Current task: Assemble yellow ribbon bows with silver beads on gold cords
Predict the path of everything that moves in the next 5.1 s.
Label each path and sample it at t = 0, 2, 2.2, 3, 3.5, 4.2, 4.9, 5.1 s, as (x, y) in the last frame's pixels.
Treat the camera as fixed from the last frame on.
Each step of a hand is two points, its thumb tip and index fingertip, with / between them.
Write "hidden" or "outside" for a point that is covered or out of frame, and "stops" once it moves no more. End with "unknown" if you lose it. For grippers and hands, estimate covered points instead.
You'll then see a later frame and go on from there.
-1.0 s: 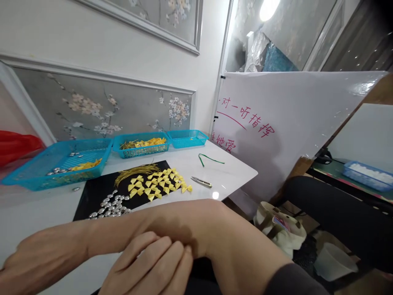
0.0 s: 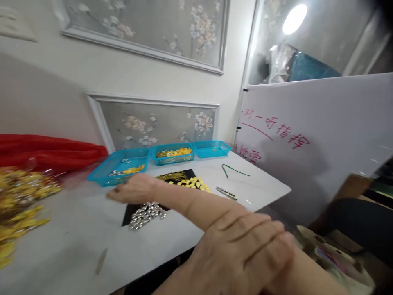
yellow ribbon bow: (205, 188) (204, 196) (190, 201) (160, 221) (162, 221) (139, 238) (140, 237) (144, 231)
right hand: (116, 208)/(113, 198) (213, 199)/(215, 204) (201, 207)/(203, 213) (219, 206)/(216, 206) (167, 232)/(172, 248) (170, 233)/(162, 240) (157, 231)/(148, 250) (162, 230)/(150, 247)

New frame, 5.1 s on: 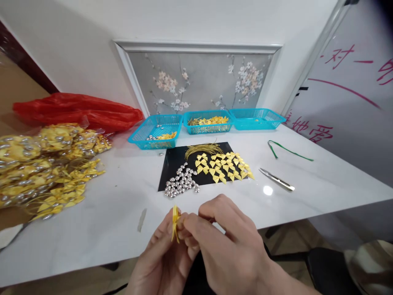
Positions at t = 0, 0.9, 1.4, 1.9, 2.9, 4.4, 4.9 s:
yellow ribbon bow: (176, 222) (202, 234) (204, 235) (203, 235) (204, 237) (169, 210) (196, 225)
gold cord: hidden hidden hidden hidden hidden (248, 243) (201, 245)
left hand: (181, 230)/(172, 215) (194, 236)/(203, 226) (202, 232)/(202, 235) (202, 233)/(201, 232) (202, 235)/(204, 235) (171, 213)/(170, 210) (186, 231)/(192, 231)
right hand: (200, 220)/(183, 234) (207, 227)/(197, 239) (210, 228)/(198, 240) (216, 228)/(197, 236) (215, 228)/(198, 237) unknown

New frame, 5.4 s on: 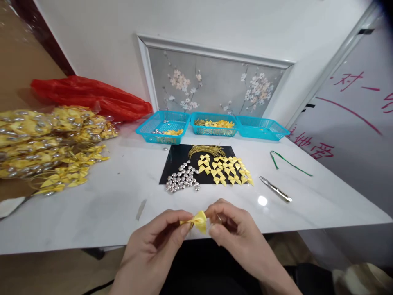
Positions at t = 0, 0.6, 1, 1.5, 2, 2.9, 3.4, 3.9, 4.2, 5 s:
yellow ribbon bow: (196, 221) (206, 214) (208, 209) (202, 205) (204, 201) (204, 201) (204, 201) (204, 213) (205, 209) (208, 214)
gold cord: (200, 240) (206, 229) (205, 224) (196, 226) (199, 216) hidden hidden (221, 202) (214, 200) (215, 200)
silver bead: hidden hidden hidden (169, 185) (183, 213) (194, 215) (195, 214) (196, 213) (200, 212) (201, 218)
left hand: (190, 221)/(195, 221) (177, 201)/(178, 196) (173, 191)/(178, 191) (172, 191)/(174, 190) (187, 214)/(182, 209) (195, 215)/(192, 214) (192, 221)/(201, 216) (198, 214)/(197, 215) (199, 212)/(201, 214) (199, 207)/(204, 212)
right hand: (204, 223)/(203, 226) (210, 203)/(214, 221) (213, 199)/(216, 216) (210, 201)/(205, 210) (215, 207)/(204, 201) (207, 212)/(194, 215) (208, 217)/(194, 222) (253, 182)/(250, 193) (240, 179)/(236, 192) (244, 174)/(240, 186)

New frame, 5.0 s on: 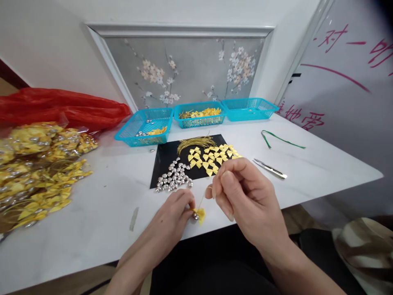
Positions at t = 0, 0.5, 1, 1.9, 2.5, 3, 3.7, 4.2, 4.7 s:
yellow ribbon bow: (199, 215) (192, 206) (182, 213) (182, 210) (184, 210) (184, 209) (185, 211) (184, 215) (184, 222)
gold cord: (203, 199) (209, 199) (190, 219) (192, 212) hidden hidden hidden hidden hidden
silver bead: (195, 217) (190, 213) (197, 227) hidden hidden hidden hidden (195, 231) (194, 236)
thin needle: hidden hidden (189, 228) (190, 214) (191, 216) (191, 215) (191, 217) (191, 219) hidden
left hand: (192, 207)/(199, 211) (186, 205)/(192, 206) (177, 212)/(171, 206) (175, 214)/(170, 210) (174, 218)/(176, 214) (173, 219)/(175, 214) (173, 221)/(178, 218) (179, 219)/(178, 217) (177, 226)/(184, 230)
right hand: (223, 169)/(220, 184) (241, 176)/(237, 179) (211, 219)/(194, 229) (210, 217)/(193, 222) (210, 218)/(194, 224) (211, 220)/(198, 236) (209, 222)/(199, 241) (204, 221)/(192, 233) (203, 226)/(191, 237)

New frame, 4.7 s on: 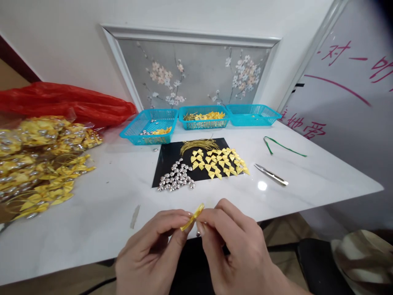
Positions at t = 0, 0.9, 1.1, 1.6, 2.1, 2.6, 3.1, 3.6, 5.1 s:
yellow ribbon bow: (193, 218) (190, 220) (191, 222) (192, 225) (191, 226) (193, 229) (191, 231) (190, 235) (189, 236)
silver bead: (198, 234) (188, 228) (191, 239) (192, 236) (194, 237) (194, 238) (193, 238) (186, 246) (190, 249)
left hand: (181, 224)/(188, 228) (173, 230)/(182, 233) (171, 237)/(186, 238) (173, 239)/(186, 242) (172, 238)/(185, 242) (174, 238)/(189, 248) (173, 241)/(187, 242) (173, 241)/(183, 245) (177, 240)/(185, 248)
right hand: (207, 225)/(196, 235) (207, 226)/(191, 235) (208, 228)/(192, 239) (209, 232)/(184, 233) (220, 230)/(184, 229) (223, 226)/(188, 232) (216, 229)/(184, 235) (208, 232)/(184, 242) (208, 232)/(182, 243)

